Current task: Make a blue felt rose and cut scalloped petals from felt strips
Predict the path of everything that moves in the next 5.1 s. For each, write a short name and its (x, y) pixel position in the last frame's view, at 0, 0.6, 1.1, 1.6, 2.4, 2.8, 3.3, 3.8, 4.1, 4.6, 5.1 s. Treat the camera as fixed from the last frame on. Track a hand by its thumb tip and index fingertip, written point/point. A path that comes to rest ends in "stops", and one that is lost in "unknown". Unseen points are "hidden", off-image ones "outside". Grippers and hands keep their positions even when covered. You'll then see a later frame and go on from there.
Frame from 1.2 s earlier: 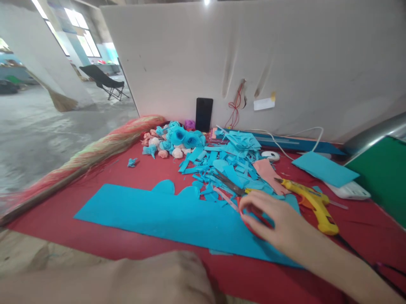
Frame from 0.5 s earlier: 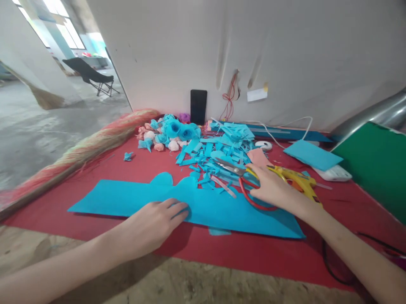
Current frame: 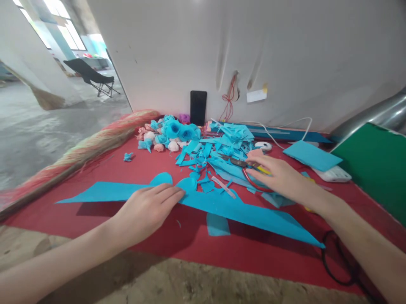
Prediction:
long blue felt strip: (187, 200) (198, 166) (202, 182) (189, 226) (173, 260) stops
stack of rounded blue felt petals: (162, 179) (162, 179) (162, 179) (162, 179) (157, 190) (156, 189) (157, 189) (159, 188) stops
left hand: (170, 201)/(183, 194) (167, 160)/(174, 160) (153, 152)/(153, 160) (135, 184)/(134, 193) (163, 182)/(165, 181) (163, 182)/(162, 182) (165, 183)/(171, 178) (166, 181)/(171, 176) (165, 177)/(168, 172) (153, 197)/(163, 194) (148, 193)/(163, 192)
right hand: (251, 173)/(245, 165) (277, 179)/(257, 173) (277, 173)/(261, 171) (251, 210)/(240, 210) (244, 235)/(230, 234) stops

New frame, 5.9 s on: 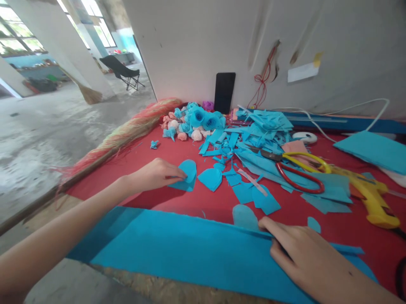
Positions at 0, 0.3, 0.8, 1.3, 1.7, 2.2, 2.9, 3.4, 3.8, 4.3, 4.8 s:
long blue felt strip: (203, 252) (203, 251) (202, 251) (201, 250) (201, 251) (201, 251) (203, 252) (204, 257) (204, 253) (206, 253) (213, 252)
stack of rounded blue felt petals: (185, 176) (185, 176) (186, 175) (186, 175) (186, 175) (185, 176) (188, 174) (191, 175) (199, 163) stops
left hand: (182, 180)/(185, 181) (183, 179)/(184, 178) (178, 177)/(183, 182) (176, 182)/(186, 183) (180, 181)/(181, 182) (175, 177)/(182, 181) (178, 182)/(183, 181) (182, 188)/(186, 181) (207, 185)/(215, 183) (219, 190)/(226, 186) (242, 193)/(248, 191)
right hand: (280, 236)/(259, 231) (280, 235)/(258, 231) (279, 236)/(260, 232) (277, 237)/(258, 233) (277, 236)/(258, 234) (278, 236)/(258, 233) (280, 237)/(260, 236) (291, 245)/(265, 238) (292, 232)/(275, 229) (297, 232)/(280, 233) (304, 233)/(288, 236)

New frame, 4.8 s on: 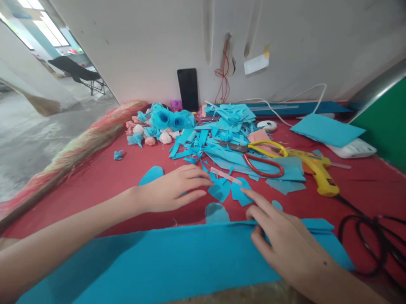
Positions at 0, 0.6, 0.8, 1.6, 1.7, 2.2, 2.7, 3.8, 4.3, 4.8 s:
long blue felt strip: (181, 263) (198, 215) (202, 216) (204, 215) stops
left hand: (205, 195)/(214, 190) (145, 196)/(150, 193) (167, 181)/(172, 181) (205, 178)/(208, 182) (205, 178)/(208, 181) (204, 176)/(209, 181) (206, 177)/(210, 181) (204, 180)/(208, 184) (202, 179)/(208, 184) (198, 183)/(204, 188)
right hand: (264, 221)/(253, 226) (272, 197)/(259, 193) (266, 195)/(255, 191) (256, 200)/(244, 194) (256, 200)/(244, 195) (256, 201)/(244, 195) (255, 201)/(244, 194) (252, 200)/(244, 193) (253, 200)/(244, 193) (255, 199)/(246, 196)

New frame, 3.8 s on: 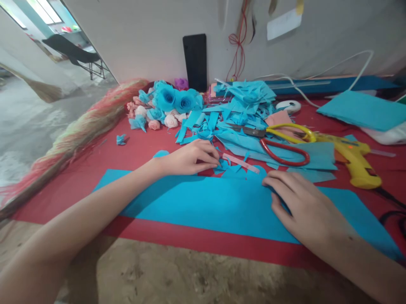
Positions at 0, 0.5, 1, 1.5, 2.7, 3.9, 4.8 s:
long blue felt strip: (219, 205) (219, 204) (219, 205) (220, 205) (222, 202) (190, 196) (190, 196)
yellow glue gun: (353, 156) (353, 156) (353, 156) (353, 156) (353, 156) (349, 152) (367, 125)
left hand: (217, 167)/(220, 171) (214, 166)/(220, 171) (210, 170)/(216, 176) (208, 166)/(219, 164) (182, 172)/(185, 174) (173, 174)/(180, 170) (173, 173)/(181, 170)
right hand: (273, 191)/(263, 182) (275, 190)/(263, 182) (277, 190)/(265, 186) (279, 190)/(263, 178) (281, 183)/(268, 178) (341, 157)/(349, 154) (351, 135)/(363, 128)

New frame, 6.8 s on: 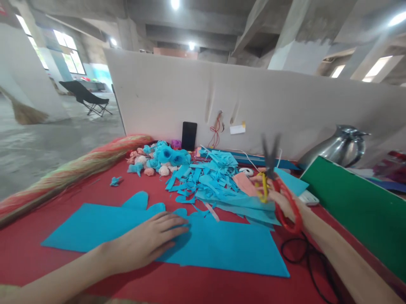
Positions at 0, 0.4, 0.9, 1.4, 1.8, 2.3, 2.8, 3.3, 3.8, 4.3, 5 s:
red and yellow handled scissors: (271, 177) (243, 209) (255, 206) (270, 234) (276, 244) (275, 243) (281, 255) (275, 267) (280, 276) (285, 276) (293, 279)
left hand: (170, 239)/(188, 233) (172, 249)/(189, 242) (164, 236)/(167, 238) (205, 228)/(210, 225) (203, 227)/(214, 220) (210, 233)/(223, 224) (243, 235)/(240, 234) (239, 226)/(243, 226) (229, 237)/(239, 241) (228, 237)/(239, 243) (227, 242)/(243, 247)
right hand: (260, 186)/(253, 179) (246, 214)/(233, 204) (252, 211)/(247, 197) (292, 241)/(267, 218) (301, 250)/(272, 229) (299, 247)/(274, 226) (315, 261)/(278, 236) (307, 270)/(264, 246) (310, 276)/(270, 256) (308, 266)/(279, 259) (309, 279)/(285, 261)

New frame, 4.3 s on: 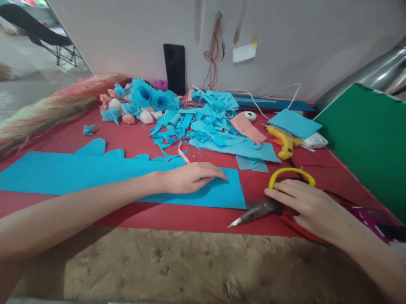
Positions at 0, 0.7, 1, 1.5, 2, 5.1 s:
red and yellow handled scissors: (270, 207) (276, 209) (266, 207) (269, 210) (255, 210) (252, 206)
right hand: (297, 199)/(267, 194) (294, 209)/(272, 196) (286, 207)/(262, 194) (286, 206)/(266, 200) (269, 207)/(250, 195) (270, 207)/(249, 195)

